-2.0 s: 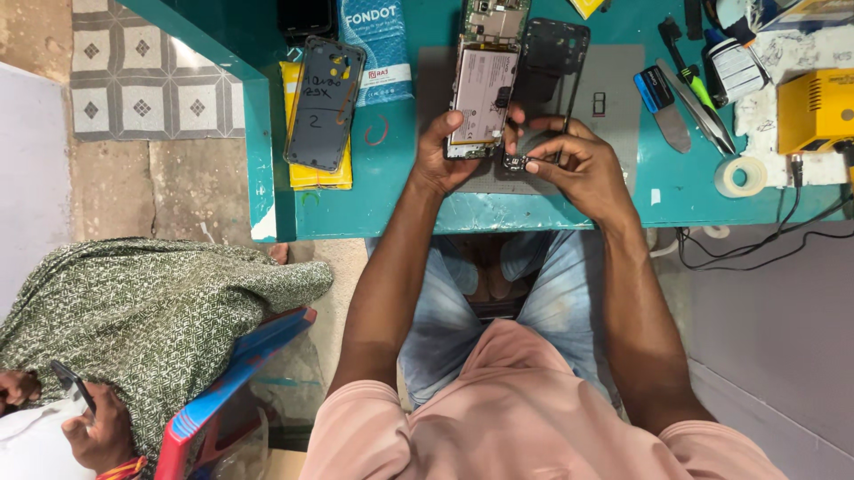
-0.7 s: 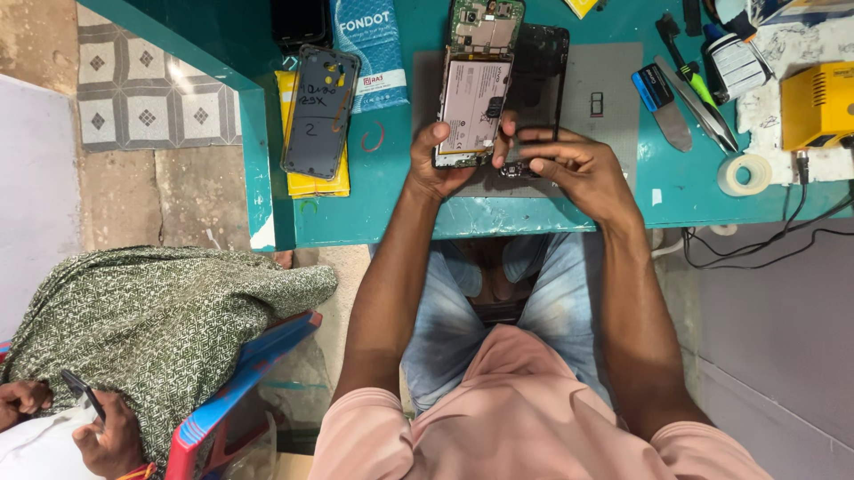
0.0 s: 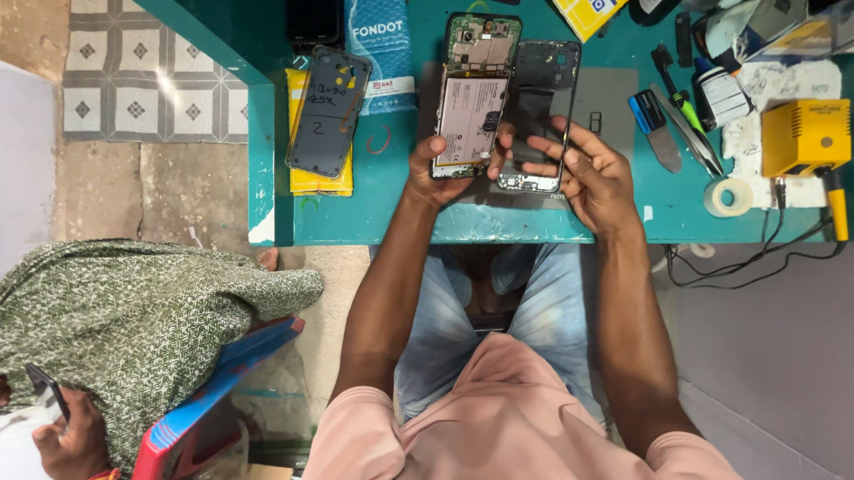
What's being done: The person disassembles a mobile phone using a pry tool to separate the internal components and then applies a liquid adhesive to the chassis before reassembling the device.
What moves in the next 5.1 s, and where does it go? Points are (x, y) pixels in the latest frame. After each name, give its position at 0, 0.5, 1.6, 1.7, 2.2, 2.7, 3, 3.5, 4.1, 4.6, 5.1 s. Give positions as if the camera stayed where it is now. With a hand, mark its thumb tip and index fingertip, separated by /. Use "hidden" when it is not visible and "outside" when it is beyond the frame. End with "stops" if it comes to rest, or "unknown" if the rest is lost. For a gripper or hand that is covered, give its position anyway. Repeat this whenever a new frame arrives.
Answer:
opened smartphone body with exposed battery: (474, 96) (328, 143) (410, 242) (419, 224) (489, 156) (502, 157) (504, 165) (501, 167) (499, 167) (500, 167) (506, 189)
black plastic phone midframe: (539, 116) (467, 114) (381, 142) stops
left hand: (438, 142)/(502, 103) (320, 208)/(363, 129) (420, 310)/(437, 211) (446, 291)/(440, 190) (522, 197)/(492, 122) (469, 184)/(459, 147) (470, 198)/(450, 154) (464, 202)/(436, 168) (485, 246)/(484, 243) (526, 318)/(517, 314) (524, 301)/(514, 301)
right hand: (569, 152)/(555, 121) (504, 146)/(489, 114) (426, 147)/(427, 148) (467, 133)/(460, 123) (527, 218)/(545, 127) (528, 195)/(558, 124) (528, 200)/(554, 130) (528, 209)/(548, 135) (519, 208)/(546, 134) (515, 208)/(543, 140) (526, 230)/(558, 163)

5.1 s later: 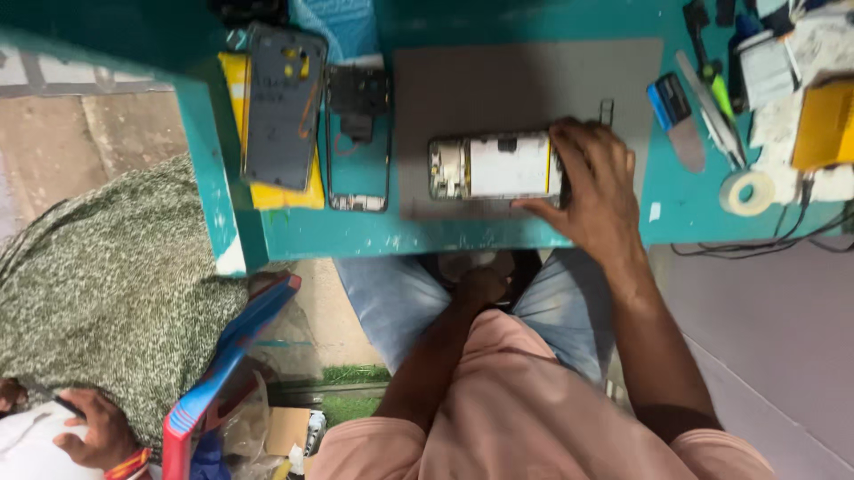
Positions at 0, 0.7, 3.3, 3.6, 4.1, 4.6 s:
opened smartphone body with exposed battery: (498, 167) (505, 136) (447, 130) (479, 139) (488, 155) (487, 151)
left hand: (516, 279)/(506, 278) (498, 304)/(498, 301) unknown
right hand: (518, 211)/(555, 138) (522, 177)/(564, 106) (469, 183)/(507, 114) (495, 181)/(536, 112) (500, 194)/(523, 120) (493, 195)/(517, 123)

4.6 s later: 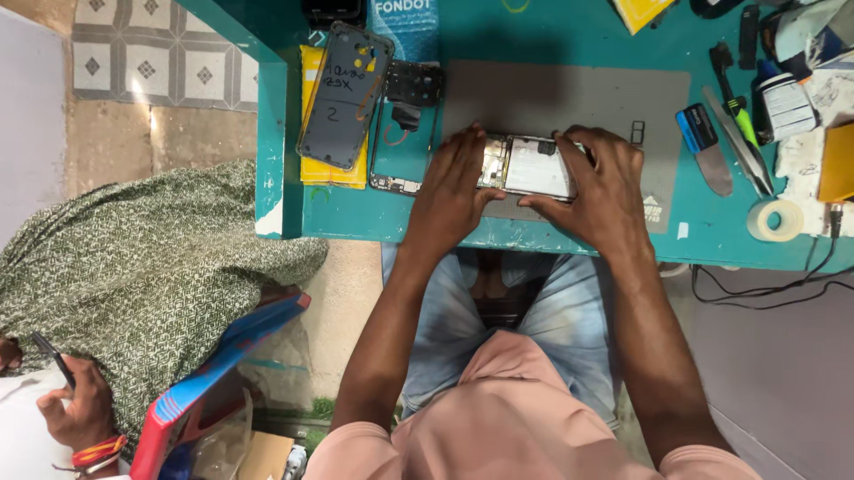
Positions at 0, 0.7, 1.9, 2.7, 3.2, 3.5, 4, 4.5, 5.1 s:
opened smartphone body with exposed battery: (523, 165) (537, 160) (539, 158) (527, 175) stops
left hand: (506, 198)/(480, 134) (503, 184)/(484, 133) (463, 125)/(518, 110) (506, 205)/(484, 142) (506, 204)/(496, 152) stops
right hand: (525, 209)/(557, 140) (530, 199)/(558, 140) (533, 195)/(564, 143) (538, 213)/(558, 143) (519, 157)/(519, 145) (517, 159)/(519, 150) (516, 155)/(518, 150) stops

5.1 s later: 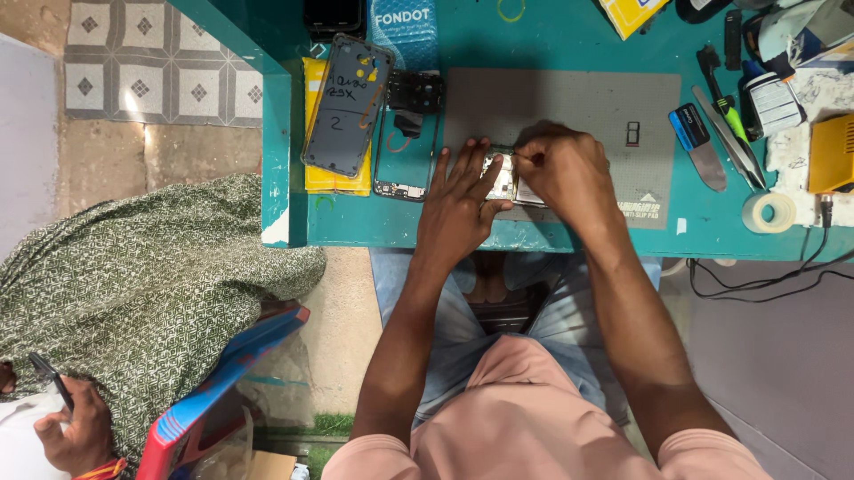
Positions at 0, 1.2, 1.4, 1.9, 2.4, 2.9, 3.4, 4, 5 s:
left hand: (512, 205)/(499, 157) (510, 203)/(500, 157) (511, 204)/(500, 157) (510, 203)/(497, 159) (492, 199)/(494, 181) (490, 199)/(493, 179) (512, 203)/(501, 151) (511, 203)/(498, 156) (518, 209)/(508, 155)
right hand: (521, 156)/(525, 152) (517, 158)/(522, 152) (513, 160)/(523, 143) (508, 159)/(519, 144) (506, 143)/(512, 130) (509, 143)/(515, 126) (505, 155)/(502, 131) (529, 136)/(520, 129) (737, 0)/outside

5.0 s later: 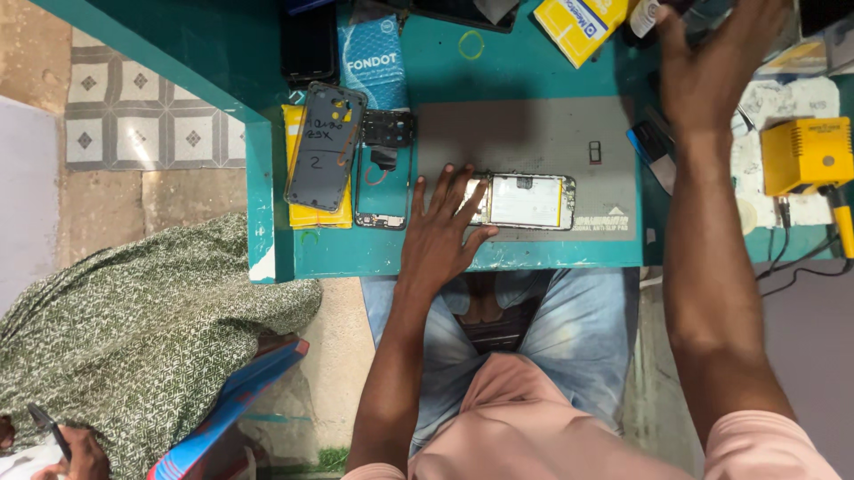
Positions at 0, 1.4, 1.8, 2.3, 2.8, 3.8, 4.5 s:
dark bottle with white label: (651, 16) (546, 135) (544, 136) (547, 138) (549, 136) (551, 134) (559, 140)
left hand: (497, 231)/(482, 182) (499, 229)/(467, 174) stops
right hand: (676, 27)/outside (537, 164)/(516, 155) (527, 170)/(510, 157) (524, 167)/(507, 158) (524, 164)/(509, 158) (525, 165)/(512, 160) (546, 162)/(549, 125)

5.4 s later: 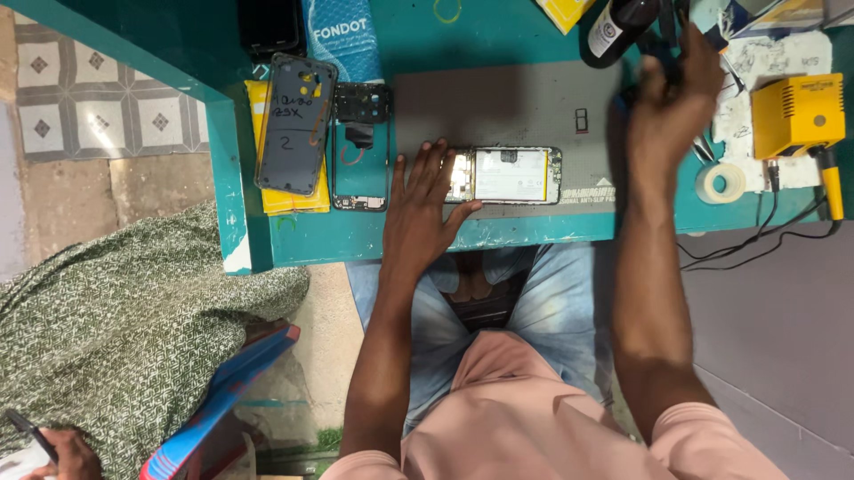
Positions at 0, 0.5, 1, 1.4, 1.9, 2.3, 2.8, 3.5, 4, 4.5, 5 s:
green and black toothbrush: hidden hidden (544, 140) (545, 155) (540, 155) (537, 150) (543, 148) (537, 145) (544, 161) (545, 158) (539, 144)
right hand: (645, 66)/(685, 30) (667, 80)/(667, 59) (492, 159)/(496, 145) (483, 155)/(502, 143) (473, 153)/(489, 143) (472, 153)/(483, 144) (476, 151)/(487, 144) (473, 150)/(482, 145) (480, 155)/(489, 148) (486, 151)/(497, 142) (472, 150)/(485, 142)

